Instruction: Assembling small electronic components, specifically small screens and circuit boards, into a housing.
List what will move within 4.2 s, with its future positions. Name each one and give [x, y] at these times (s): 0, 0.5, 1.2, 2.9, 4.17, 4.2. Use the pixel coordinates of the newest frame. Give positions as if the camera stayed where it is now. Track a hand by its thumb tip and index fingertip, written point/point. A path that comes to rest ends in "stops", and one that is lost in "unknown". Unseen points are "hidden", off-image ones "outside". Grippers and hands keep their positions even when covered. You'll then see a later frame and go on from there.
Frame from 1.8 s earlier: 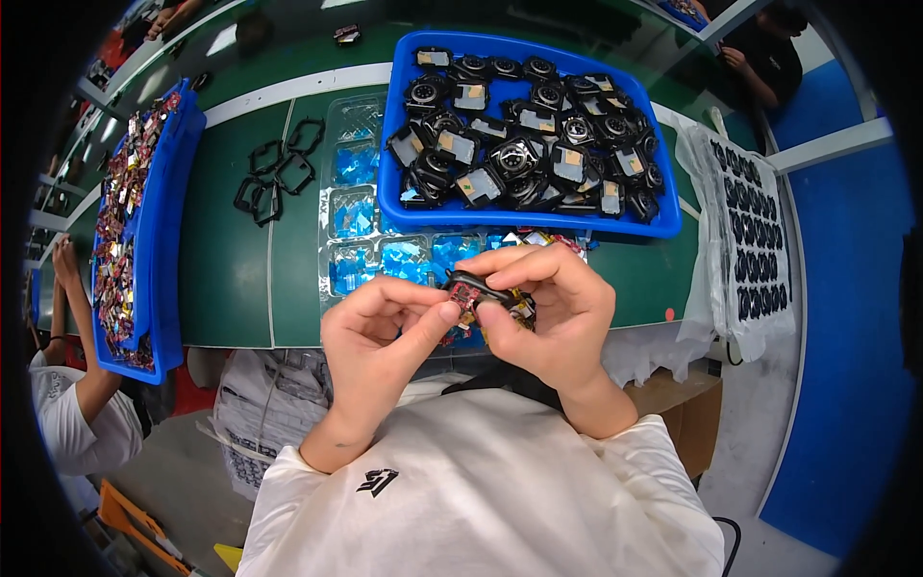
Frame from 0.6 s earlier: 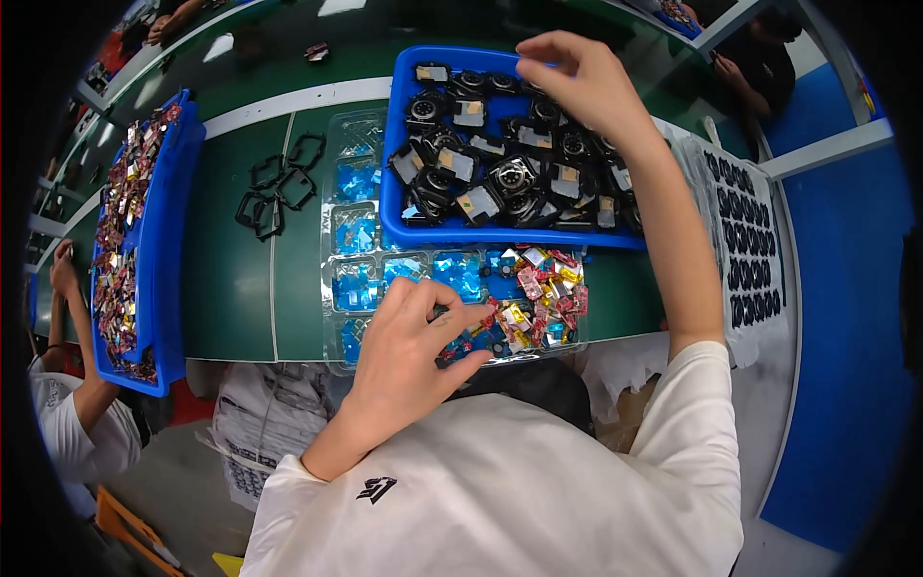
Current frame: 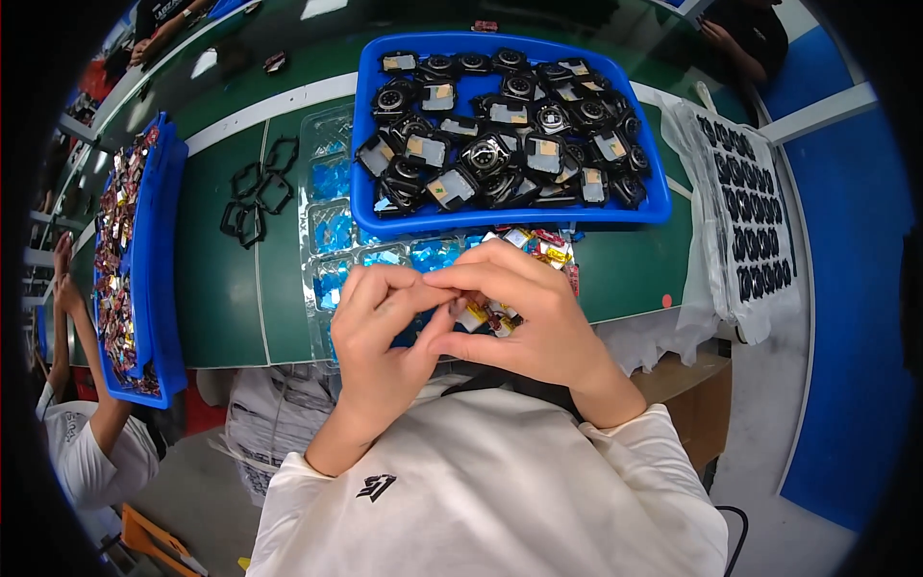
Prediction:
red circuit board with battery: [467, 310] [462, 308] [443, 308] [406, 317] [433, 310] [437, 303]
black watch housing: [451, 188] [451, 188] [451, 188] [451, 188] [471, 248] [464, 255]
left hand: [445, 309]/[446, 295] [443, 331]/[435, 309] [436, 322]/[428, 300] [429, 320]/[427, 311] [436, 315]/[426, 308] [439, 310]/[428, 303]
right hand: [448, 344]/[442, 280] [477, 274]/[466, 246] [463, 307]/[460, 288] [466, 314]/[464, 305] [485, 220]/[484, 184] [478, 241]/[471, 199]

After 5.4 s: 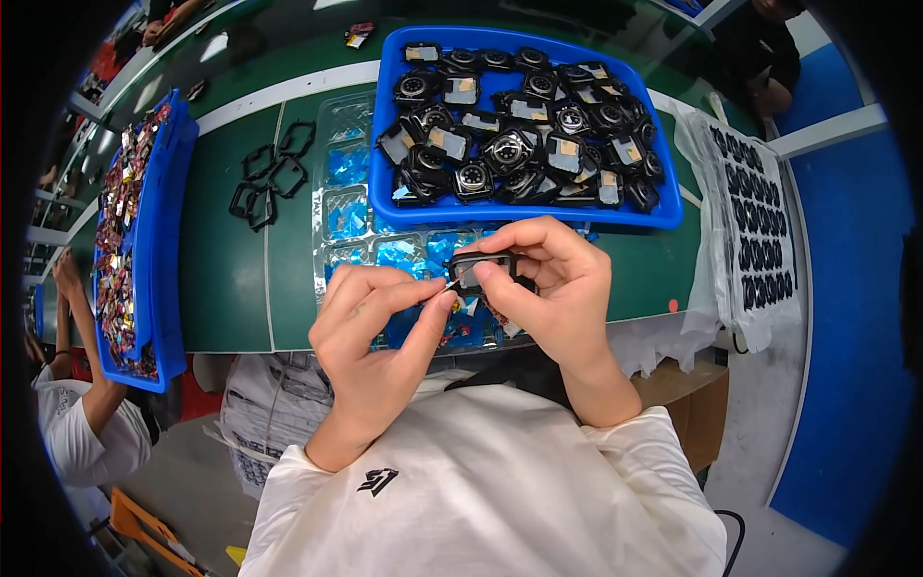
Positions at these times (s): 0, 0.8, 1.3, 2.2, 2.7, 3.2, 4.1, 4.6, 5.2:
red circuit board with battery: [448, 288] [452, 290] [510, 12] [517, 20] stops
black watch housing: [480, 271] [470, 284] [527, 9] [519, 16] stops
red circuit board with battery: hidden hidden hidden hidden [524, 261] [473, 298] [450, 321] [432, 317] [414, 338]
left hand: [440, 299]/[435, 283] [447, 293]/[434, 289] [299, 272]/[306, 295] [268, 268]/[279, 273] [389, 298]/[381, 302] [449, 312]/[442, 299] [453, 330]/[442, 309] [443, 321]/[436, 308] [450, 351]/[444, 334]
right hand: [480, 270]/[483, 247] [470, 299]/[480, 277] [527, 11]/outside [525, 53]/[523, 56] [505, 265]/[517, 249] [493, 308]/[500, 296] [470, 327]/[462, 313] [479, 304]/[482, 300] [476, 336]/[475, 340]

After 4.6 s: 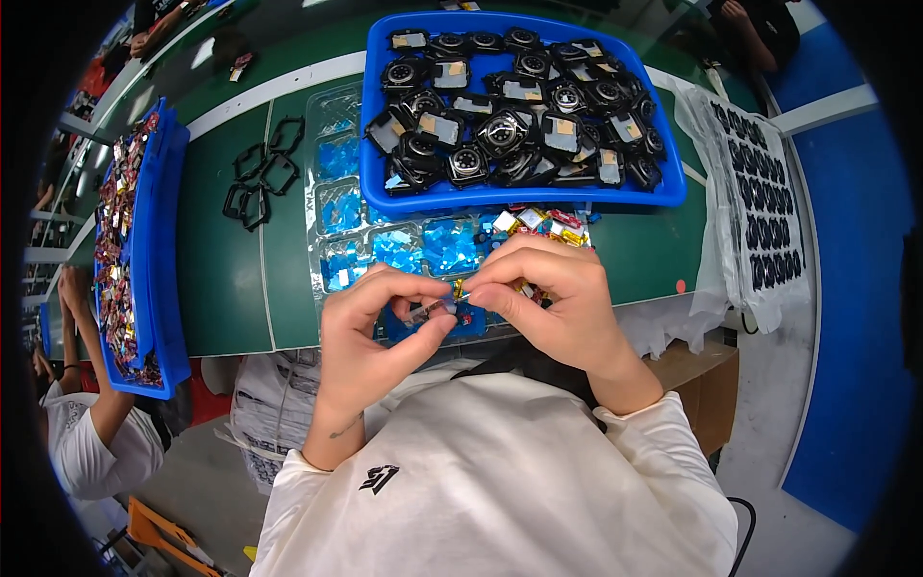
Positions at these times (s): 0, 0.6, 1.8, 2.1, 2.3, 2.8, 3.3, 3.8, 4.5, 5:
red circuit board with battery: [430, 309] [411, 331] [397, 333] [398, 320] [383, 310] [384, 296] [393, 308] [421, 292] [454, 300] [446, 292]
black watch housing: [503, 131] [503, 131] [503, 163] [458, 276] [443, 280] [440, 276] [441, 274] [464, 270] [482, 281] [468, 283]
left hand: [442, 311]/[433, 299] [449, 342]/[442, 325] [431, 332]/[426, 323] [442, 316]/[437, 308] [428, 294]/[423, 288] [422, 277]/[419, 274] [431, 286]/[424, 287] [433, 293]/[420, 282] [451, 319]/[445, 308] [442, 306]/[439, 290]
right hand: [477, 292]/[480, 288] [474, 326]/[474, 330] [516, 147]/[526, 149] [474, 278]/[467, 212] [460, 294]/[444, 244] [459, 286]/[451, 243] [452, 284]/[443, 255] [468, 274]/[470, 249] [475, 281]/[485, 265] [469, 294]/[469, 267]

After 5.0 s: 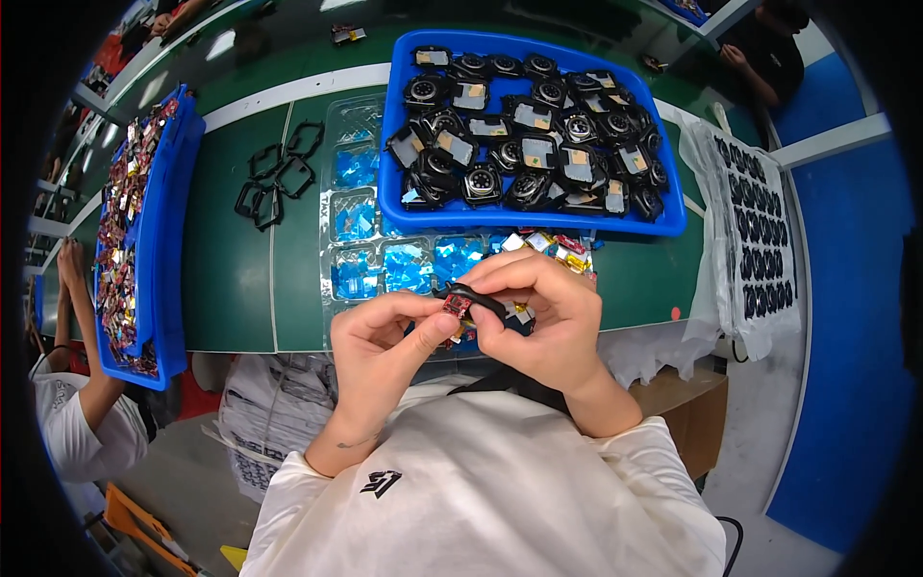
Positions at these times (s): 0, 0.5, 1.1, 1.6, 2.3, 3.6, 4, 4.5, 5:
red circuit board with battery: [456, 306] [478, 224] [502, 35] [478, 27] stops
black watch housing: [477, 299] [480, 196] [517, 29] [479, 20] stops
red circuit board with battery: hidden hidden hidden hidden [458, 301] [467, 306] [458, 314] [429, 308] [428, 320]
left hand: [451, 319]/[449, 304] [381, 304]/[357, 304] [283, 271]/[294, 289] [275, 272]/[285, 265] [439, 332]/[435, 303] [455, 317]/[440, 308] [459, 325]/[443, 294] [457, 309]/[453, 297] [459, 319]/[458, 310]
right hand: [477, 309]/[480, 284] [495, 200]/[484, 176] [510, 27]/[515, 24] [555, 184]/[550, 186] [481, 301]/[476, 290] [475, 308]/[474, 290] [491, 291]/[486, 273] [498, 293]/[492, 278] [498, 305]/[497, 290]

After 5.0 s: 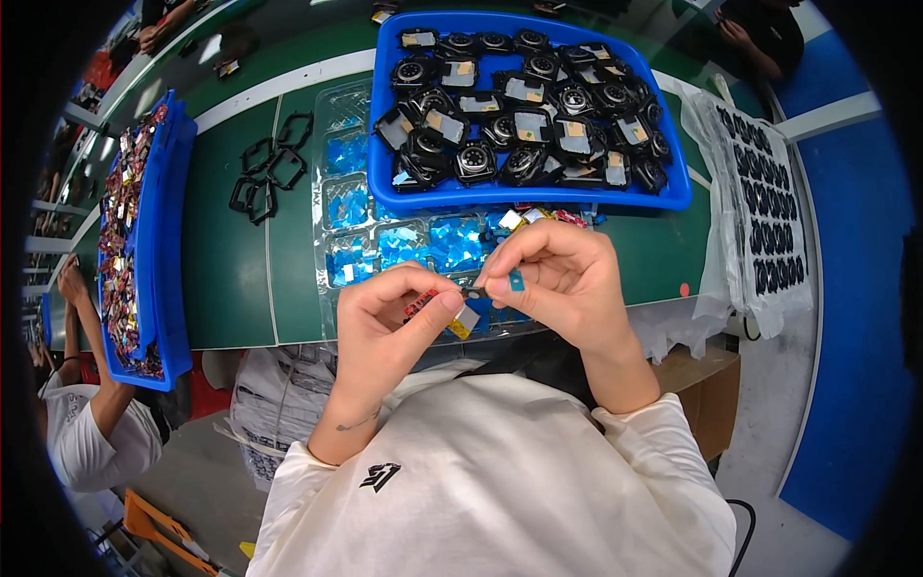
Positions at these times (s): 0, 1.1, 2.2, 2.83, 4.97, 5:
red circuit board with battery: [424, 304] [386, 306] [415, 294] [410, 284] [478, 84] [490, 49]
black watch housing: hidden hidden [472, 275] [470, 272] [487, 63] [502, 29]
left hand: [457, 301]/[455, 293] [423, 298]/[423, 295] [448, 284]/[446, 278] [446, 275]/[446, 272] [360, 288]/[344, 281] [330, 283]/[318, 280]
right hand: [495, 286]/[494, 269] [549, 201]/[567, 160] [475, 288]/[461, 239] [473, 282]/[455, 241] [507, 98]/[493, 87] [520, 43]/[506, 40]

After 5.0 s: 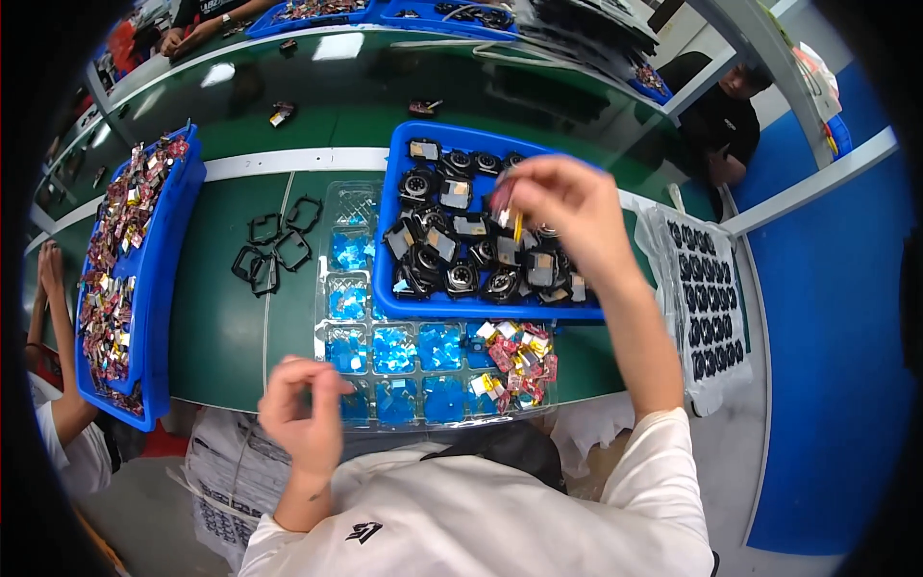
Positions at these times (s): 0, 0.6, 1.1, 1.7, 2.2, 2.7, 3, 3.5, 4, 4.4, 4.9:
red circuit board with battery: [503, 199] [540, 136] [530, 154] stops
black watch housing: [515, 182] [550, 132] [531, 148] stops
red circuit board with battery: hidden [503, 357] [502, 352] [480, 343] [462, 377] [445, 406] [437, 390] [424, 391] [426, 411] [421, 411] [424, 418]
left hand: [330, 368]/[320, 364] [281, 339]/[288, 365] [247, 357]/[261, 357] [442, 381]/[442, 368] [464, 388]/[472, 375] [448, 417]/[447, 401] [424, 404]/[420, 397] [447, 404]/[428, 396] [457, 418]/[454, 400] [458, 419]/[457, 412] [450, 432]/[446, 432]
right hand: [521, 184]/[508, 176] [546, 128]/[553, 135] [516, 365]/[531, 341] [496, 345]/[497, 346] [473, 368]/[456, 353] [460, 413]/[450, 391] [473, 391]/[472, 382] [472, 407]/[480, 383] [484, 400]/[490, 401] [497, 410]/[492, 410] [489, 362]/[500, 361]

